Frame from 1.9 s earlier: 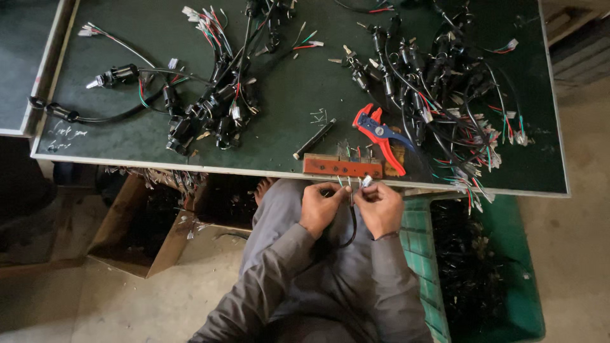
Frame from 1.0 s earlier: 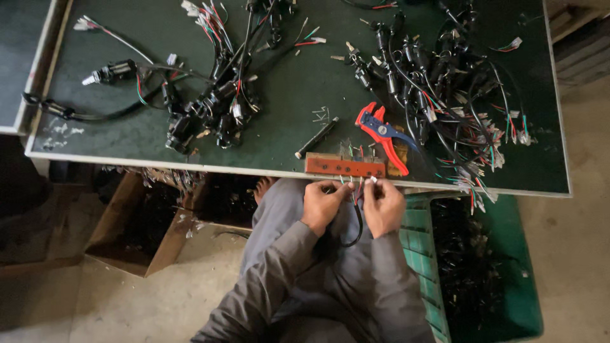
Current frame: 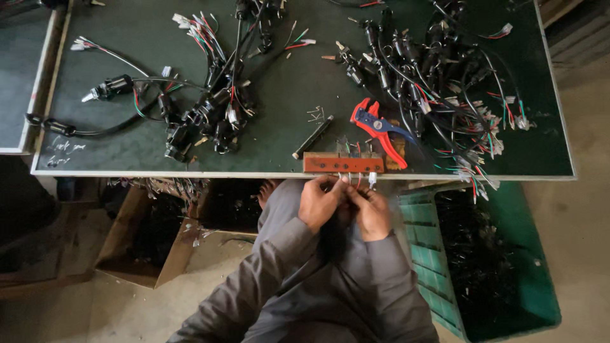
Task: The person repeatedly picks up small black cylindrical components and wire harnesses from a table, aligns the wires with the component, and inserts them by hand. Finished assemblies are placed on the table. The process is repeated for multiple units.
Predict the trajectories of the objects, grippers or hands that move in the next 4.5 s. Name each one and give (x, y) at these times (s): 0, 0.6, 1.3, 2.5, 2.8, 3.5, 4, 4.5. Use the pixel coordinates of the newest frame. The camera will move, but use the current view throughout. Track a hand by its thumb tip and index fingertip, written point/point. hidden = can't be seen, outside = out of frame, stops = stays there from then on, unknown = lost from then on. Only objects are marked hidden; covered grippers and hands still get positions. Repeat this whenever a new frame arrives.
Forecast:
black ignition switch with wire harness: (329, 188) (354, 244) (362, 249) (350, 251) (351, 262) (375, 290) (505, 155) (441, 122)
left hand: (347, 184)/(341, 184) (363, 258)/(362, 233) (355, 261)/(361, 245) (346, 261)/(360, 236) (343, 276)/(358, 250) (367, 299)/(377, 275) (247, 165)/(263, 170) (232, 94)/(214, 86)
right hand: (351, 189)/(346, 188) (379, 229)/(372, 233) (375, 261)/(376, 237) (376, 254)/(382, 256) (370, 264)/(374, 265) (394, 265)/(379, 278) (495, 169)/(518, 159) (434, 177)/(448, 158)

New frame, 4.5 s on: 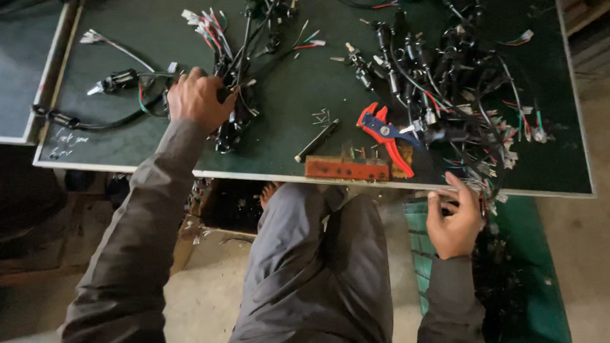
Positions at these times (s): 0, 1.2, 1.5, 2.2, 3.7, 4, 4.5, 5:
black ignition switch with wire harness: (200, 107) (212, 131) (329, 232) (355, 248) (334, 280) (334, 283) (331, 252) (328, 252)
left hand: (235, 99)/(218, 90) (243, 136)/(240, 116) (333, 238)/(345, 222) (348, 269)/(348, 250) (345, 338)/(359, 274) (328, 300)/(329, 270) (356, 261)/(352, 251) (352, 262)/(357, 249)
right hand: (437, 192)/(451, 173) (422, 186)/(421, 183) (385, 231)/(395, 225) (362, 235)/(368, 228) (404, 268)/(388, 274) (464, 260)/(441, 250) (356, 276)/(349, 262) (368, 259)/(370, 250)

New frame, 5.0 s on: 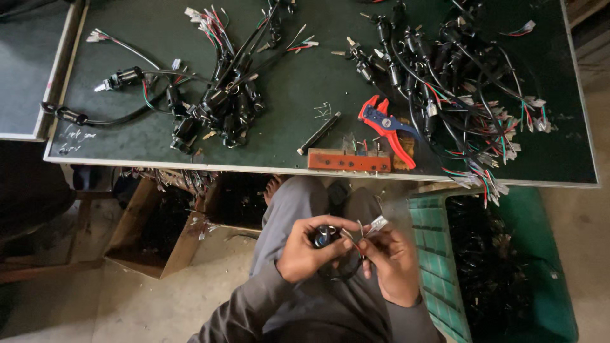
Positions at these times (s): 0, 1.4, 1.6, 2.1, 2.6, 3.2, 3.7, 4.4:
black ignition switch with wire harness: (325, 235) (317, 186) (318, 188) (316, 184) (322, 183) (323, 183) (325, 182) (346, 220)
left hand: (347, 243)/(353, 231) (336, 179)/(336, 179) (339, 182)/(338, 179) (335, 179)/(335, 180) (345, 180)/(344, 186) (345, 179)/(345, 186) (345, 179)/(343, 184) (349, 239)/(350, 211)
right hand: (365, 242)/(367, 233) (356, 178)/(361, 180) (355, 180)/(360, 183) (351, 178)/(354, 176) (360, 179)/(364, 182) (371, 177)/(372, 177) (360, 185)/(358, 186) (370, 203)/(360, 210)

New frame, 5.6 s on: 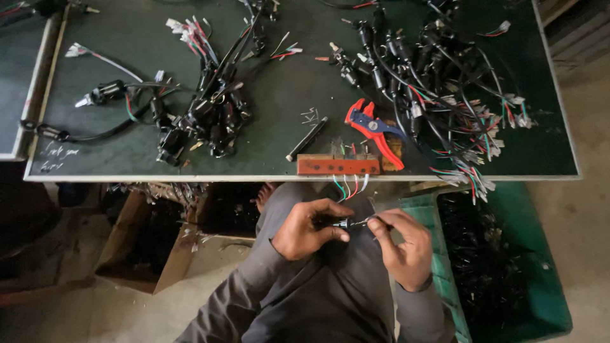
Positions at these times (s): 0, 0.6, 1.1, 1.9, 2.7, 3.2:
black ignition switch with wire harness: (332, 223) (351, 233) (541, 261) hidden hidden hidden
black ignition switch with wire harness: (202, 110) (202, 110) (202, 110) (321, 245) (322, 229) (315, 230)
left hand: (346, 237)/(349, 215) (359, 247)/(363, 222) (299, 201)/(306, 188) (332, 250)/(328, 237) (351, 240)/(351, 226) (341, 238)/(345, 228)
right hand: (377, 222)/(377, 218) (382, 223)/(374, 237) (453, 209)/(453, 201) (424, 214)/(412, 200) (358, 239)/(352, 231) (364, 238)/(362, 231)

